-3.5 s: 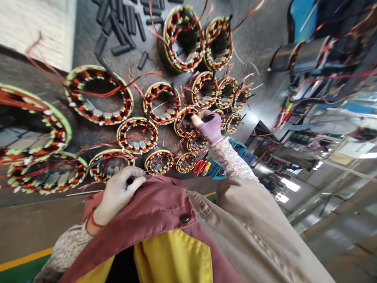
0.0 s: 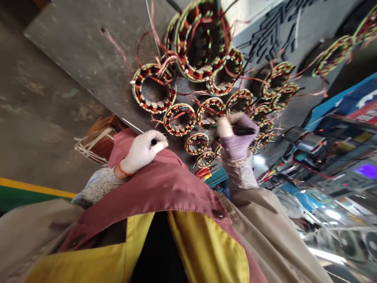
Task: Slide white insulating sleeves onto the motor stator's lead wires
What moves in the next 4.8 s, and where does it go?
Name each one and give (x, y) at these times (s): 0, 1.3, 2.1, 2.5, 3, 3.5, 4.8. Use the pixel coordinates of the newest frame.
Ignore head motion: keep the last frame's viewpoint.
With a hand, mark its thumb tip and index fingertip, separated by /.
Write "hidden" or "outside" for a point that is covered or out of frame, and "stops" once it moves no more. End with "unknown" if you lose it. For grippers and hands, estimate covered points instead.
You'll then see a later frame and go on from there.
black marker pen: (242, 130) (179, 99) (243, 83) (274, 75) (249, 74) (313, 124) outside
black marker cap: (154, 142) (145, 140) (117, 118) (129, 95) (148, 59) (171, 17) hidden
wound motor stator: (202, 39) (202, 39) (202, 39) (200, 44) (202, 48) (213, 13) (142, 24)
left hand: (165, 141)/(165, 142) (155, 139)/(155, 140) (143, 114)/(143, 112) (192, 81)/(203, 75) (194, 79)/(204, 77) (200, 37)/(206, 7) (145, 53)/(155, 58)
right hand: (220, 115)/(222, 124) (162, 92)/(171, 102) unknown

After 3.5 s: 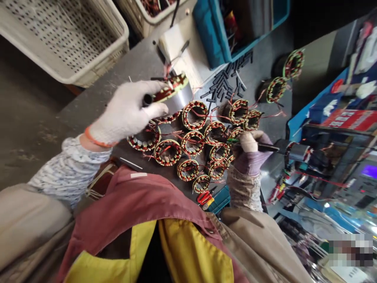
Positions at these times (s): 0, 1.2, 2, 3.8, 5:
black marker pen: (262, 147) (154, 85) hidden (247, 219) hidden
wound motor stator: (172, 93) (131, 99) (126, 94) (122, 92) (122, 92)
wound motor stator: (216, 134) (216, 134) (216, 134) (216, 134) (214, 126)
wound motor stator: (219, 153) (219, 153) (219, 153) (219, 153) (214, 147)
wound motor stator: (201, 184) (201, 184) (201, 184) (201, 184) (226, 196)
wound motor stator: hidden hidden hidden (248, 177) (255, 186)
left hand: (165, 107)/(167, 90) (135, 113)/(143, 114) (131, 117)/(141, 115) (214, 172)/(216, 158) (214, 139)/(225, 116)
right hand: (244, 130)/(248, 140) (134, 86)/(145, 93) unknown

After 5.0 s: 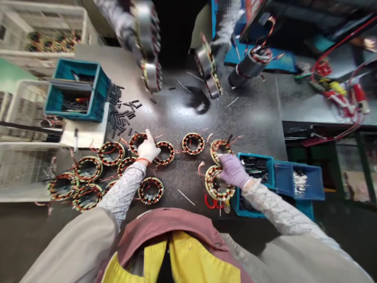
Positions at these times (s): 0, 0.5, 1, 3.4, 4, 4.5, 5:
wound motor stator: (63, 186) hidden hidden (66, 186) (64, 181) (110, 128) (153, 77)
wound motor stator: (88, 168) (88, 168) (88, 168) (97, 167) (100, 169) (132, 133) (162, 100)
wound motor stator: (111, 153) (111, 153) (111, 153) (121, 150) (188, 121) (184, 109) (176, 108)
wound motor stator: (139, 144) (155, 101) (157, 102) hidden hidden hidden hidden
wound motor stator: (163, 153) (169, 122) (171, 118) hidden hidden hidden hidden
wound motor stator: (219, 182) (211, 120) (206, 117) hidden hidden hidden hidden
wound motor stator: (221, 150) (205, 98) (197, 99) hidden hidden hidden hidden
wound motor stator: (151, 190) (151, 190) (152, 191) (215, 139) stops
left hand: (158, 148)/(145, 129) (167, 118)/(166, 94) unknown
right hand: (215, 171)/(214, 159) (208, 115)/(204, 104) (163, 188)/(154, 180) (120, 162)/(119, 160) (176, 136)/(182, 129) (175, 117)/(180, 114) (216, 162)/(221, 153)

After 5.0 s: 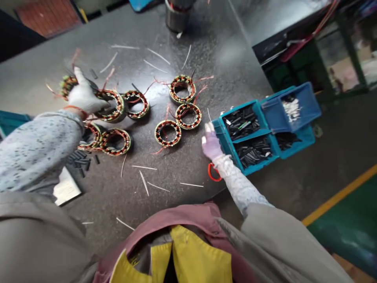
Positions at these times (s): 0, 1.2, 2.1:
wound motor stator: (110, 105) (95, 105) hidden
white insulating sleeves: (145, 181) (145, 181) (152, 189)
right hand: (205, 137)/(205, 125) (178, 179)/(180, 164) (144, 179)/(134, 166)

